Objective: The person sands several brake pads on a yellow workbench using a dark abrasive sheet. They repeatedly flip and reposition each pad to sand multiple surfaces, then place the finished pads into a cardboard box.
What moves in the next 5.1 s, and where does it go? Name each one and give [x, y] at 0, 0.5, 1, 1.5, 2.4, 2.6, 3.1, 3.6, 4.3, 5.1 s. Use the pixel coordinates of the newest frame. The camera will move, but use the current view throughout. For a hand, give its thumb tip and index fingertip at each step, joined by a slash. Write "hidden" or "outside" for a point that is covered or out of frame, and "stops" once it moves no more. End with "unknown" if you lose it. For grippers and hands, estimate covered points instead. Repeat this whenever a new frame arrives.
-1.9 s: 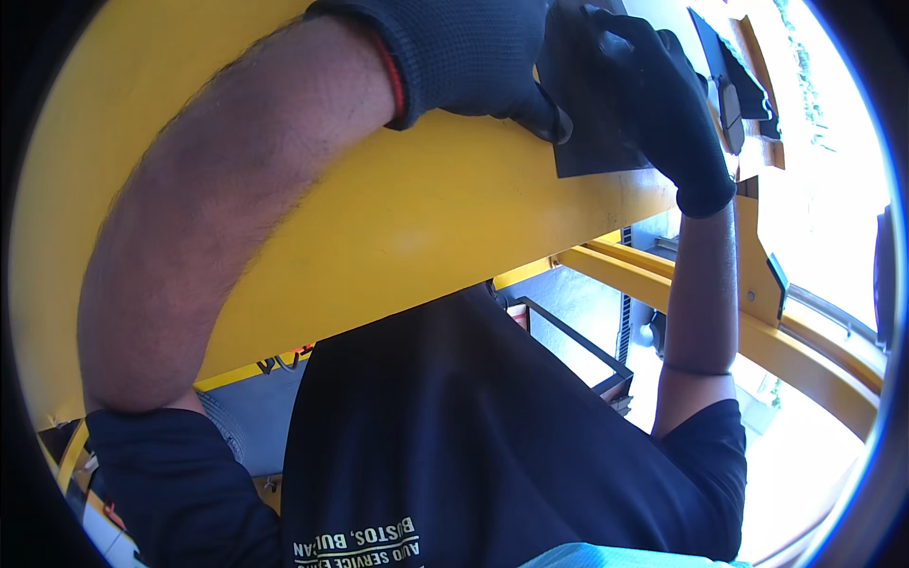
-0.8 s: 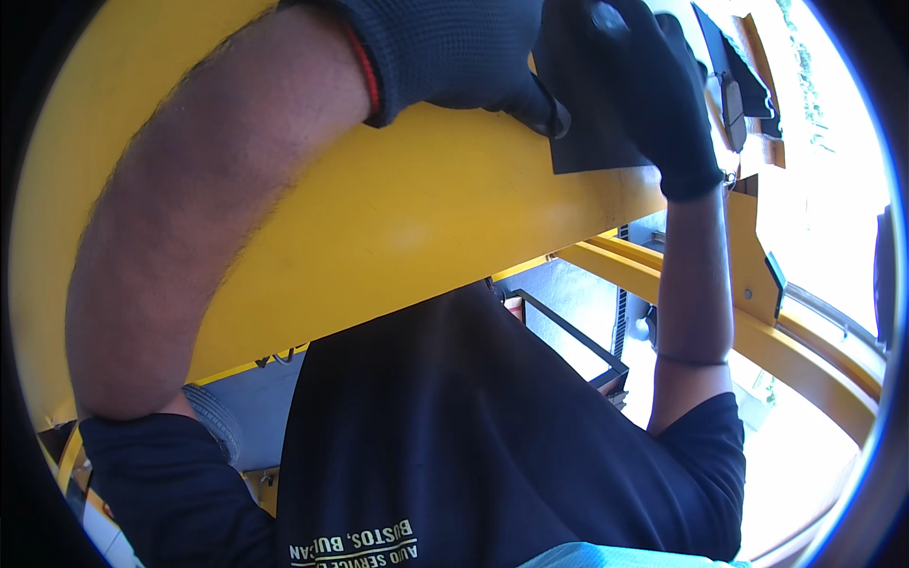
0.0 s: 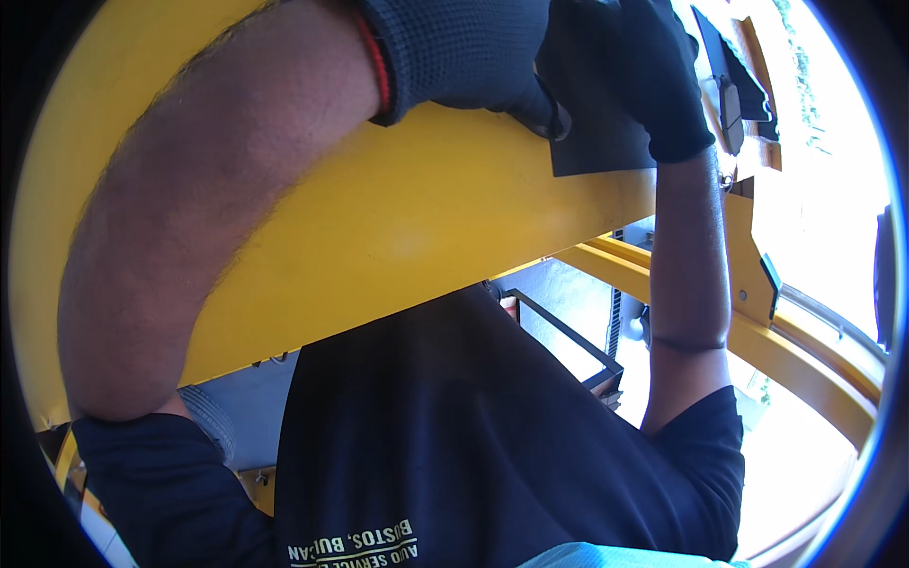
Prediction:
grey brake pad: [612, 6] [618, 16] [614, 29] [596, 16] [610, 51] [604, 33] [716, 93] [724, 158] [707, 156] [704, 117]
left hand: [540, 101]/outside [533, 104]/outside [538, 98]/outside [540, 104]/outside [555, 132]/outside [532, 88]/outside [530, 121]/outside [590, 85]/outside [674, 91]/[727, 107] [664, 87]/[689, 65]
right hand: [597, 12]/outside [597, 12]/outside [591, 26]/outside [589, 18]/outside [595, 64]/[600, 10] [582, 45]/[603, 6] [761, 96]/[713, 38] [750, 163]/[744, 109] [707, 151]/[703, 119] [696, 154]/[724, 126]

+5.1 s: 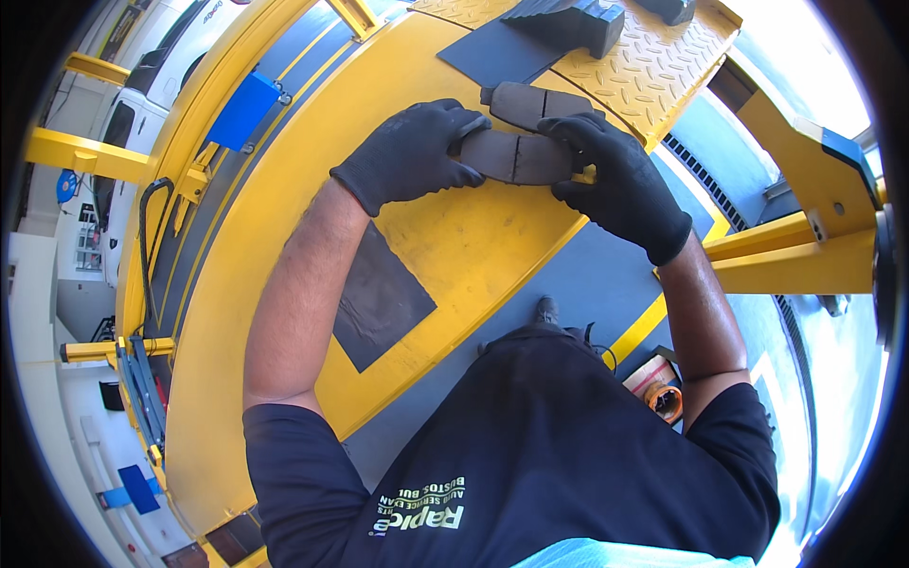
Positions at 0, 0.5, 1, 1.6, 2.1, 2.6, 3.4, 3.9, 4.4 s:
worn, dusty sandpaper sheet: [372, 291] [372, 291] [372, 291] [372, 291] [384, 305] [446, 359] [749, 374] [790, 410] [803, 403]
left hand: [472, 177]/[480, 122] [473, 184]/[480, 131] [470, 180]/[475, 126] [295, 201]/[290, 174] [316, 284]/[316, 266] [363, 340]/[361, 292] [757, 277]/[771, 280] [742, 370]/[744, 370] [748, 404]/[745, 406]
right hand: [565, 186]/[549, 133] [614, 178]/[615, 131] [685, 214]/[687, 188] [594, 303]/[586, 291] [497, 365]/[479, 322] [488, 427]/[504, 358] [724, 436]/[748, 417] [763, 448]/[776, 443] [783, 424]/[790, 433]

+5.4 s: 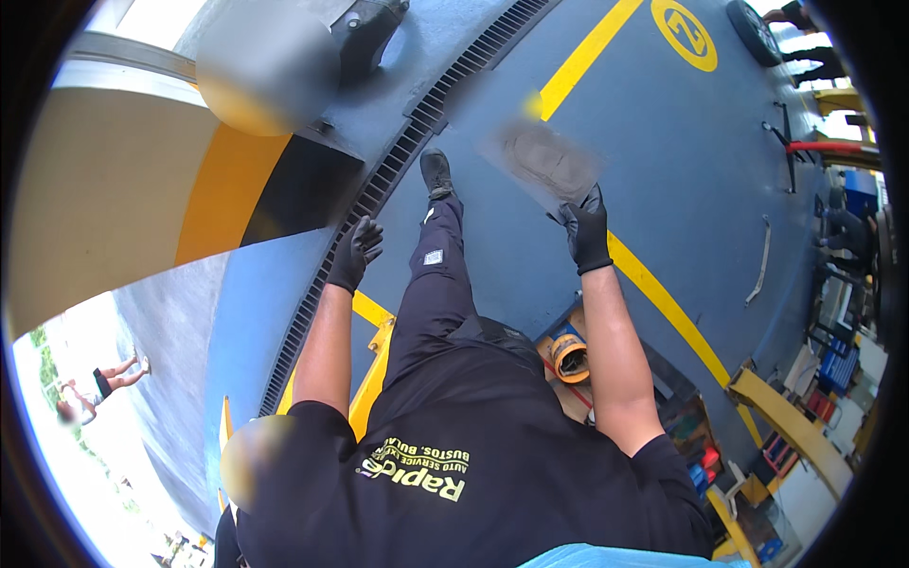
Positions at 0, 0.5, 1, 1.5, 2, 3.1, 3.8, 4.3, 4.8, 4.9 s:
worn, dusty sandpaper sheet: [545, 162] [460, 84] [470, 76] [474, 57] [465, 83] [501, 36] outside outside outside outside
left hand: [365, 218]/[376, 221] [440, 90]/[440, 88] [458, 102]/[456, 107] [456, 100]/[453, 106] [454, 98]/[451, 106] [434, 49]/[430, 56] outside outside outside outside
right hand: [566, 201]/[574, 169] [478, 83]/[487, 70] [476, 72]/[482, 61] [479, 62]/[478, 53] [470, 88]/[466, 87] [514, 38]/[514, 34] outside [509, 6]/outside outside [409, 3]/outside

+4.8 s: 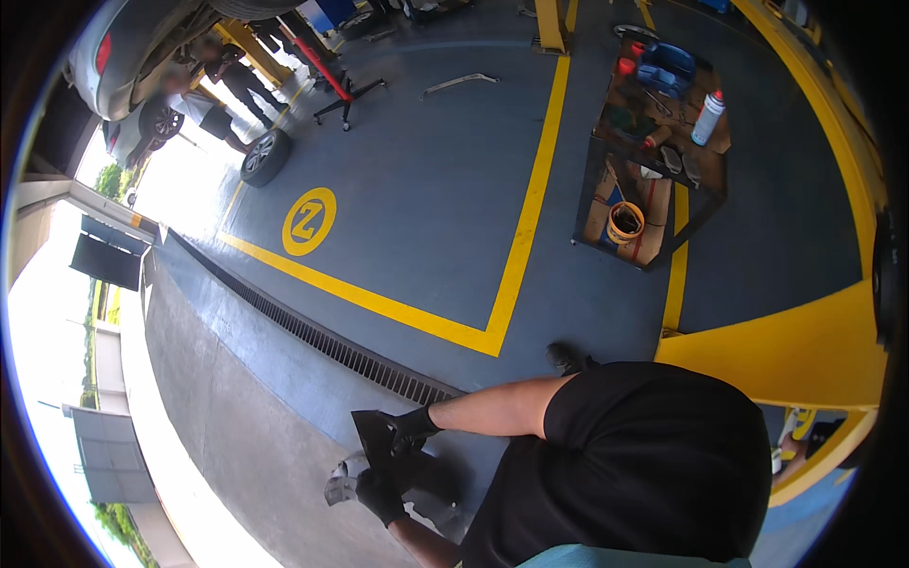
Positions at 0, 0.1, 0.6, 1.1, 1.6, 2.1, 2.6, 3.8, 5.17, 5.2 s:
worn, dusty sandpaper sheet: [381, 443] [374, 457] [531, 281] [751, 173] [744, 110] hidden hidden hidden hidden hidden
left hand: [376, 469]/[379, 472] [370, 471]/[370, 476] [525, 307]/[521, 310] [755, 212]/[756, 193] [699, 130]/[696, 117] [793, 154]/[794, 150] unknown
right hand: [395, 449]/[376, 412] [415, 446]/[395, 412] [663, 282]/[655, 274] [763, 188]/[758, 183] [743, 125]/[743, 128] [841, 221]/[842, 216] unknown

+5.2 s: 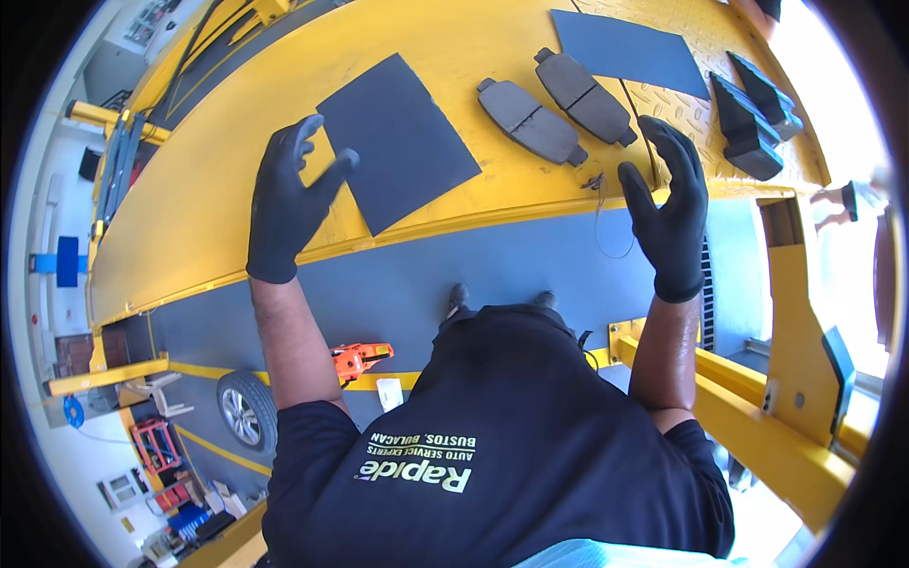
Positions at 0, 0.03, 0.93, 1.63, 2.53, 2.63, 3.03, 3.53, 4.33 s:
grey brake pad: [530, 122] [530, 122] [536, 121] [517, 116] [418, 84] [413, 94] [409, 100] [397, 107] [412, 53]
left hand: [355, 156]/[319, 122] [362, 161]/[327, 121] [378, 152]/[378, 88] [477, 103]/[511, 65] [377, 118]/[376, 41] [380, 135]/[377, 62] [390, 142]/[388, 70] [396, 146]/[386, 70] [378, 122]/[382, 56]
right hand: [625, 169]/[647, 124] [623, 172]/[645, 128] [562, 163]/[590, 132] [542, 152]/[576, 100] [422, 115]/[433, 85] [414, 119]/[425, 85] [408, 115]/[418, 83] [409, 103]/[401, 77] [404, 57]/[403, 38]

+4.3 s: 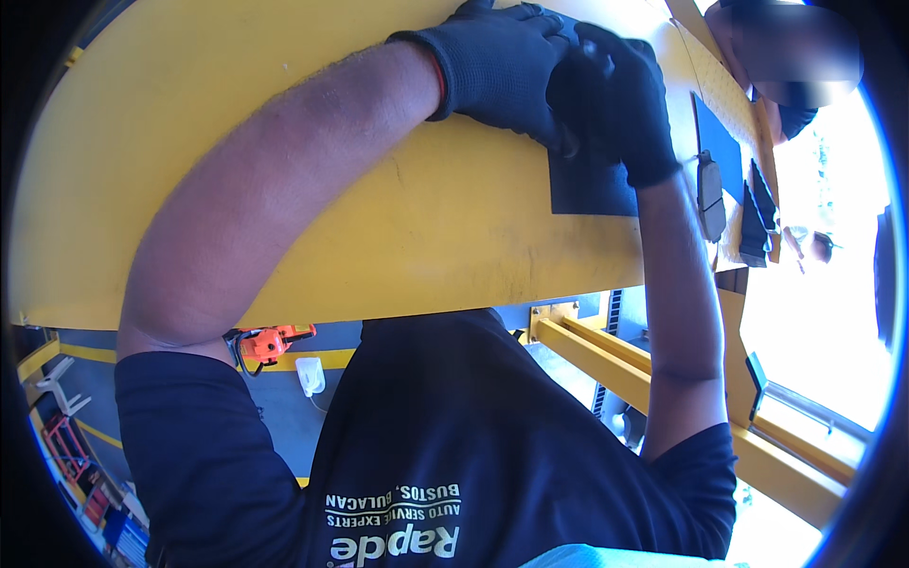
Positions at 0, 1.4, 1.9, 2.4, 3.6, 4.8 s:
grey brake pad: [595, 68] [612, 80] [604, 136] [622, 82] hidden hidden
left hand: [564, 145]/[567, 49] [564, 171]/[561, 38] [553, 153]/[556, 44] [565, 173]/[578, 64] [550, 167]/[566, 40] [556, 153]/[577, 44]
right hand: [583, 65]/[582, 39] [586, 73]/[582, 52] [576, 95]/[574, 68] [594, 84]/[596, 59] [577, 98]/[577, 77] [566, 82]/[568, 65]

